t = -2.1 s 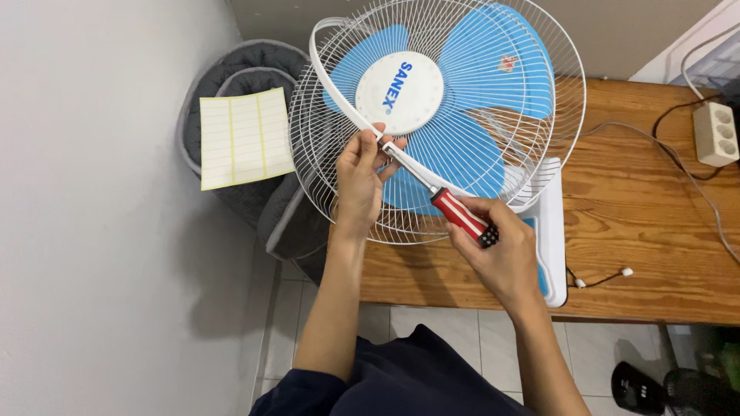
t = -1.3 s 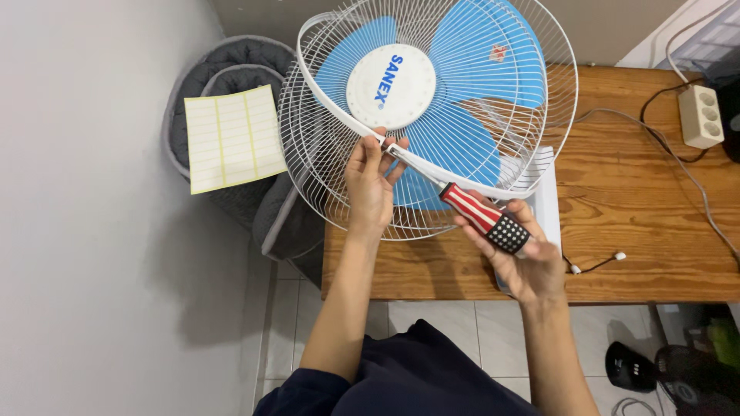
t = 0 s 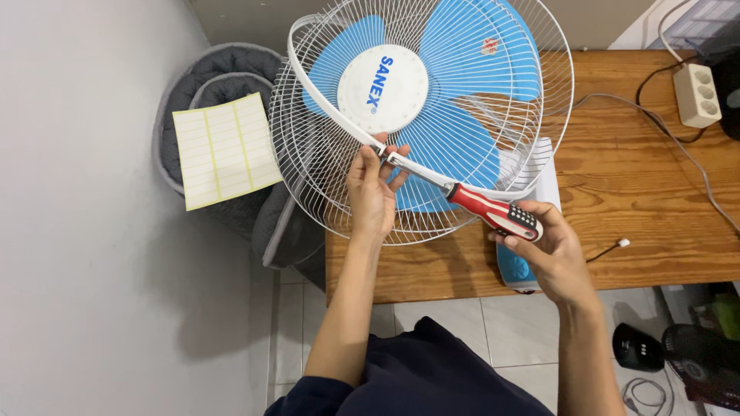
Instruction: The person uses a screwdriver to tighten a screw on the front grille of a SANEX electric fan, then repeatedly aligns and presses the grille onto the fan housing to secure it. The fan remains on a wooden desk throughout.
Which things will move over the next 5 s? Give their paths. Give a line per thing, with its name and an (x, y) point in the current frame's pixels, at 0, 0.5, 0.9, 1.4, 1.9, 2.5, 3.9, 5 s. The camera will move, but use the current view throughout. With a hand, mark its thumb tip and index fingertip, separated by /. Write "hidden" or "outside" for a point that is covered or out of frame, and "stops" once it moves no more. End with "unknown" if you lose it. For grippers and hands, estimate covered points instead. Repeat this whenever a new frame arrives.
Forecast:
right hand: (507, 237)/(515, 207) (549, 201)/(502, 232) (506, 244)/(509, 214) (525, 208)/(490, 224) (497, 244)/(509, 210) (522, 201)/(494, 224) (490, 237)/(513, 208) (498, 241)/(507, 211)

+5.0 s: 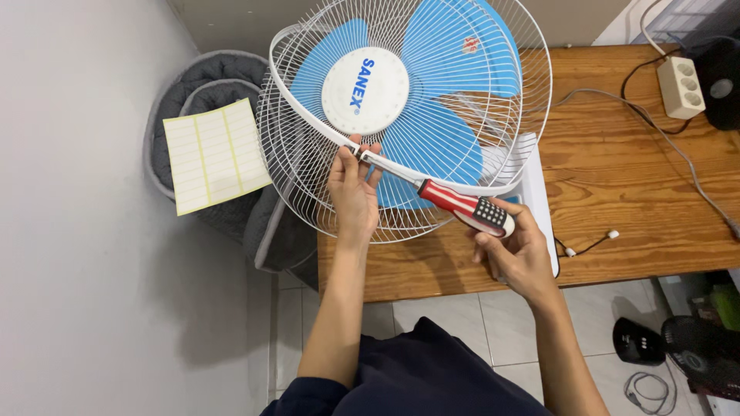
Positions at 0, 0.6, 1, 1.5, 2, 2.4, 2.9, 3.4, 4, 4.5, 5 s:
left hand: (345, 151)/(358, 138) (345, 151)/(359, 138) (348, 151)/(360, 138) (352, 151)/(363, 137) (362, 154)/(364, 135) (362, 156)/(363, 135) (363, 155)/(366, 134) (359, 156)/(365, 137) (359, 156)/(359, 133) (354, 156)/(358, 135) (363, 156)/(368, 136)
right hand: (483, 236)/(491, 207) (503, 203)/(482, 205) (481, 234)/(485, 206) (506, 202)/(488, 199) (497, 211)/(494, 207) (504, 196)/(483, 232) (478, 228)/(491, 202) (478, 220)/(489, 199) (484, 211)/(487, 198) (490, 206)/(487, 200) (501, 195)/(485, 214)

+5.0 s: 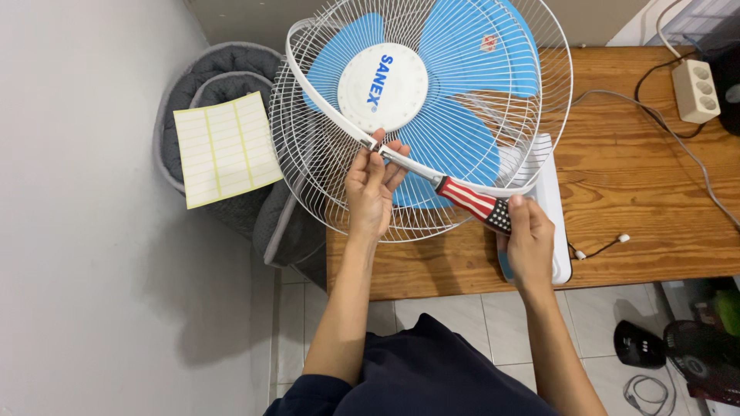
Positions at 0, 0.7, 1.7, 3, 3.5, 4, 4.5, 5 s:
left hand: (377, 154)/(383, 133) (355, 145)/(377, 129) (367, 146)/(381, 131) stops
right hand: (517, 196)/(500, 215) (516, 207)/(505, 199) (495, 228)/(512, 205) (522, 197)/(503, 237) (494, 230)/(507, 200) (519, 203)/(493, 240) (492, 224)/(498, 202) (524, 202)/(503, 206)

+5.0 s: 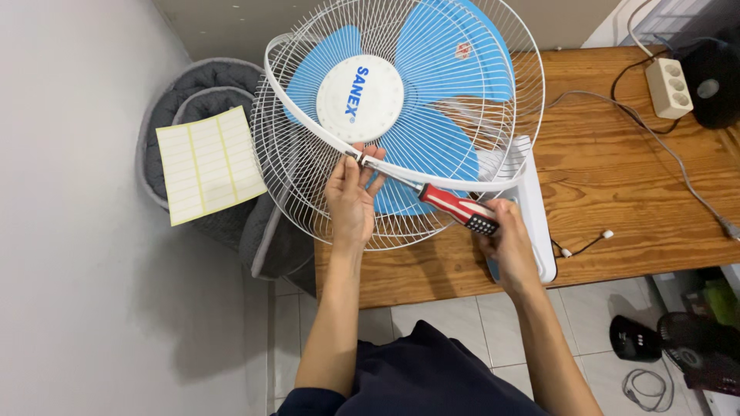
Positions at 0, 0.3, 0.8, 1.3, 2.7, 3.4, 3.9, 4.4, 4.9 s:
screwdriver with stars-and-stripes handle: (439, 199) (440, 199) (495, 205) (583, 206) hidden (546, 217) stops
white plastic grille rim ring: (360, 157) (360, 158) (376, 162) (460, 176) (464, 175) (422, 196) (411, 252) (399, 256) (399, 249)
left hand: (351, 160)/(363, 146) (350, 161)/(362, 147) (368, 165)/(376, 147) (454, 180)/(464, 163) (459, 176)/(462, 161) (428, 191)/(421, 176) (258, 168)/(252, 152) (272, 180)/(254, 168) (269, 175)/(267, 167)
right hand: (505, 204)/(486, 209) (482, 229)/(480, 206) (552, 224)/(535, 209) (582, 242)/(599, 231) (566, 174)/(547, 177) (551, 154)/(597, 127) (523, 161)/(548, 133) (499, 165)/(511, 147) (501, 166)/(514, 147)

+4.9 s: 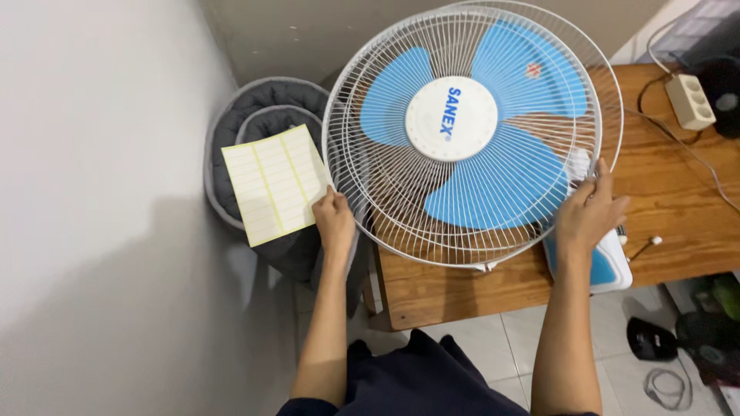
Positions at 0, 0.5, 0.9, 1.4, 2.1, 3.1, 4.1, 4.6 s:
white plastic grille rim ring: (483, 267) (494, 266) (499, 264) (491, 255) (502, 258) (545, 258) stops
SANEX front wire fan grille: (451, 118) (457, 113) (455, 105) (462, 97) (468, 106) (477, 114) (481, 124) (475, 119)
left hand: (339, 196)/(332, 187) (337, 195)/(332, 188) (336, 196)/(333, 187) (434, 246)/(420, 230) (436, 250)/(432, 240) (354, 211)/(363, 209) (347, 195)/(359, 201) (346, 196)/(354, 202)
right hand: (589, 183)/(600, 164) (612, 173)/(615, 164) (619, 157)/(601, 165) (620, 151)/(601, 163) (561, 231)/(559, 215) (609, 206)/(598, 193) (619, 211)/(600, 199) (624, 198)/(603, 201)

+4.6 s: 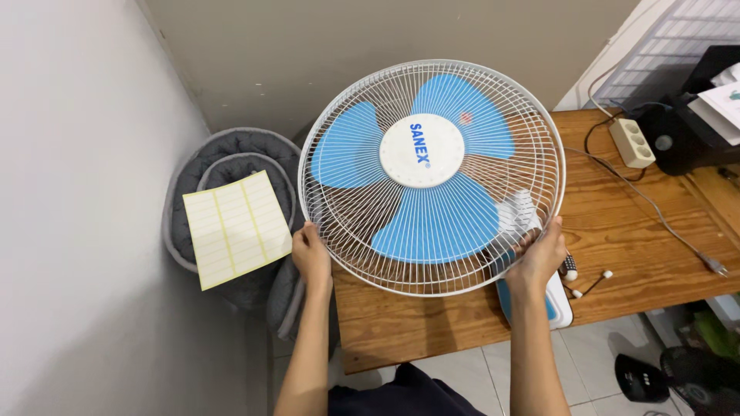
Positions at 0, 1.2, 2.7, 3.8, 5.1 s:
white plastic grille rim ring: (497, 278) (489, 272) (491, 269) (440, 305) (455, 295)
SANEX front wire fan grille: (422, 150) (414, 147) (392, 166) (393, 176) (410, 155)
left hand: (309, 224)/(318, 230) (310, 231)/(310, 231) (458, 171)/(455, 152) (422, 162)/(419, 144) (467, 151)/(468, 126)
right hand: (559, 218)/(542, 221) (544, 209)/(542, 208) (538, 208)/(535, 202) (532, 198)/(527, 202) (562, 192)/(543, 190)

